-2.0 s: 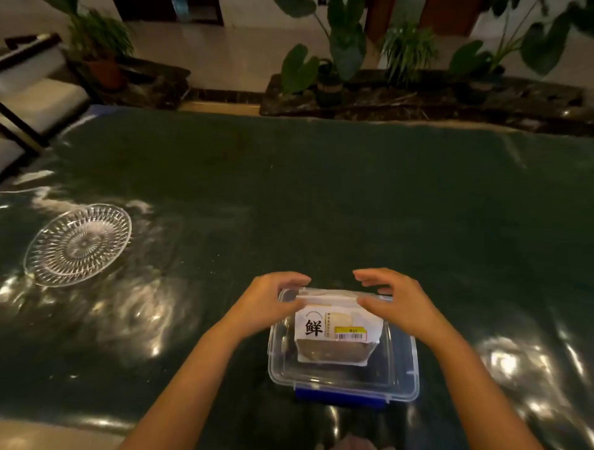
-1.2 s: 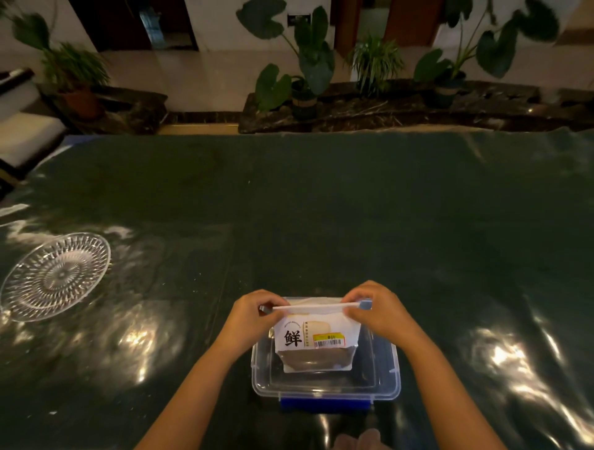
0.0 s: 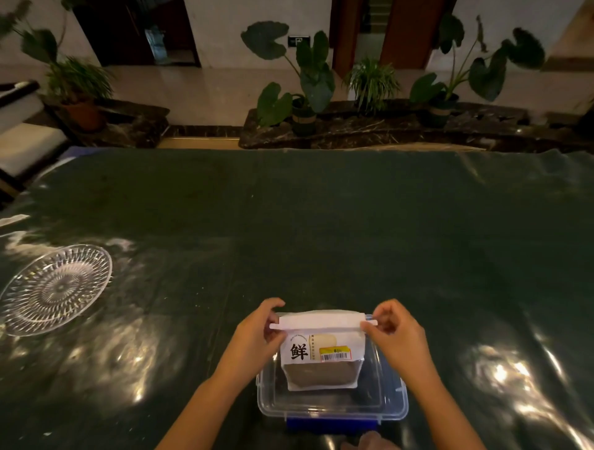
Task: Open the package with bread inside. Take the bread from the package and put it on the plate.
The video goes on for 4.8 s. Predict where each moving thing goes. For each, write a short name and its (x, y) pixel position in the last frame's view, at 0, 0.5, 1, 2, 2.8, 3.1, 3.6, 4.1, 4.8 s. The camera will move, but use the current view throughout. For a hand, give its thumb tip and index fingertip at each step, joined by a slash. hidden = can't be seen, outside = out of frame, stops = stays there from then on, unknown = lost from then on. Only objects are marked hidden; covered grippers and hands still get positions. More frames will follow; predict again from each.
white paper bread bag: (322, 351) (322, 349) (322, 349) (322, 343) (326, 341) (333, 333) (329, 338) (332, 346) (326, 345)
left hand: (287, 335)/(288, 308) (295, 317)/(294, 306) (298, 310)/(305, 309) (299, 297)/(300, 290) (301, 388)/(308, 375) (290, 412)/(293, 408) (316, 407)/(318, 398) (292, 370)/(295, 356) (277, 358)/(278, 356)
right hand: (363, 325)/(371, 321) (354, 308)/(356, 309) (350, 301)/(351, 295) (345, 300)/(347, 304) (328, 278)/(327, 285) (331, 266)/(331, 265) (337, 326)/(331, 322) (361, 346)/(360, 317) (301, 331)/(300, 318)

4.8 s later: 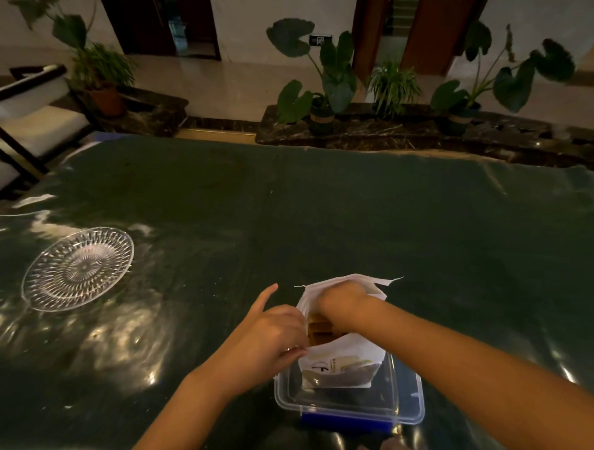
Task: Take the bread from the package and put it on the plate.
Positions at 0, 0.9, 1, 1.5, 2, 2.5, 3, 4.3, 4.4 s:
white paper bread bag: (342, 345) (349, 345) (354, 345) (348, 349) (343, 351) stops
stack of bread slices with notched top: hidden (325, 320) (331, 318) (365, 314) (370, 302) (344, 449) outside outside (5, 258)
left hand: (304, 353)/(305, 351) (318, 346)/(324, 344) (320, 342)/(326, 342) (320, 342)/(330, 332) (316, 307)/(308, 267) outside/(278, 395) outside outside outside
right hand: (323, 329)/(321, 316) (327, 321)/(330, 322) (325, 323)/(335, 323) (370, 286)/(390, 291) (393, 272)/(386, 263) (361, 377)/(349, 348) outside (42, 271)/(50, 244) (54, 255)/(63, 233)

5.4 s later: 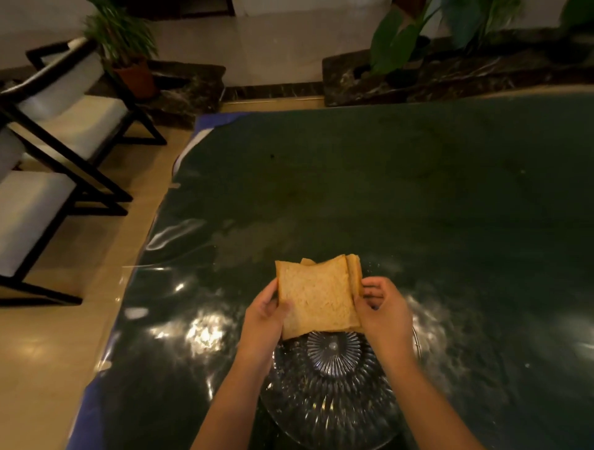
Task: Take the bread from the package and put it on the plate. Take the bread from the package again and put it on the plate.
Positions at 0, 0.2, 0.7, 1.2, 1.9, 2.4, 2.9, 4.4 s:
stack of bread slices with notched top: (318, 296) (317, 296) (317, 295) (330, 314) (329, 309) (332, 306) (323, 304) (323, 304)
left hand: (290, 299)/(283, 274) (291, 298)/(286, 273) (289, 309)/(281, 281) (297, 334)/(295, 296) (293, 318)/(296, 302) (299, 320)/(286, 299) (548, 384)/(521, 308) unknown
right hand: (354, 295)/(359, 281) (353, 293)/(358, 284) (347, 300)/(347, 285) (354, 335)/(364, 309) (360, 310)/(357, 300) (368, 315)/(371, 297) outside unknown

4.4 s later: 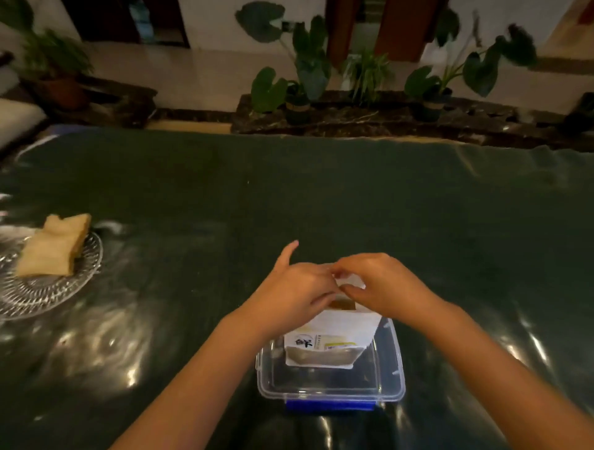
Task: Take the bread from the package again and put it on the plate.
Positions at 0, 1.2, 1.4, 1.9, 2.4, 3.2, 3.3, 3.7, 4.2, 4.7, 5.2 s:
white paper bread bag: (329, 332) (337, 317) (342, 319) (341, 324) (334, 329) (331, 318) (331, 318) (331, 318) hidden hidden hidden
stack of square bread slices: hidden hidden (310, 321) (312, 323) (323, 306) (289, 246) (265, 248) (12, 336) outside outside (22, 265)
left hand: (335, 293)/(345, 291) (300, 345)/(303, 347) (299, 353)/(303, 351) (303, 351)/(306, 352) (299, 335)/(303, 336) (253, 269)/(251, 249) (226, 278)/(221, 251) outside outside outside (0, 264)/(6, 250)
right hand: (337, 285)/(327, 276) (305, 325)/(306, 316) (308, 324)/(308, 316) (314, 318)/(312, 325) (319, 296)/(319, 296) (297, 229)/(287, 213) (266, 232)/(255, 215) outside/(15, 282) outside outside (45, 261)/(46, 251)

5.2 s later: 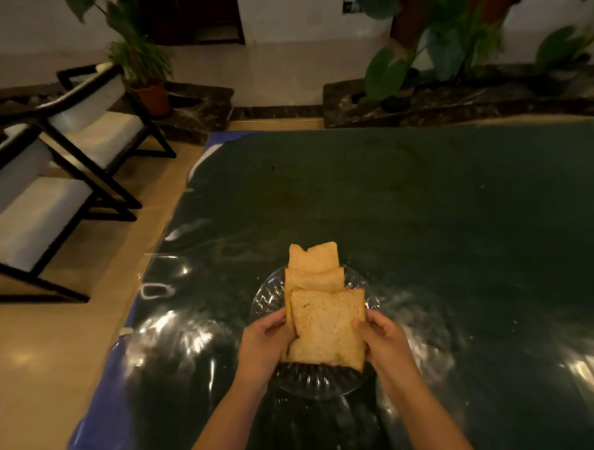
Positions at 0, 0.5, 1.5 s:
left hand: (295, 326)/(297, 307) (294, 330)/(295, 309) (292, 341)/(286, 322)
right hand: (352, 321)/(349, 307) (348, 318)/(345, 307) (345, 331)/(344, 312)

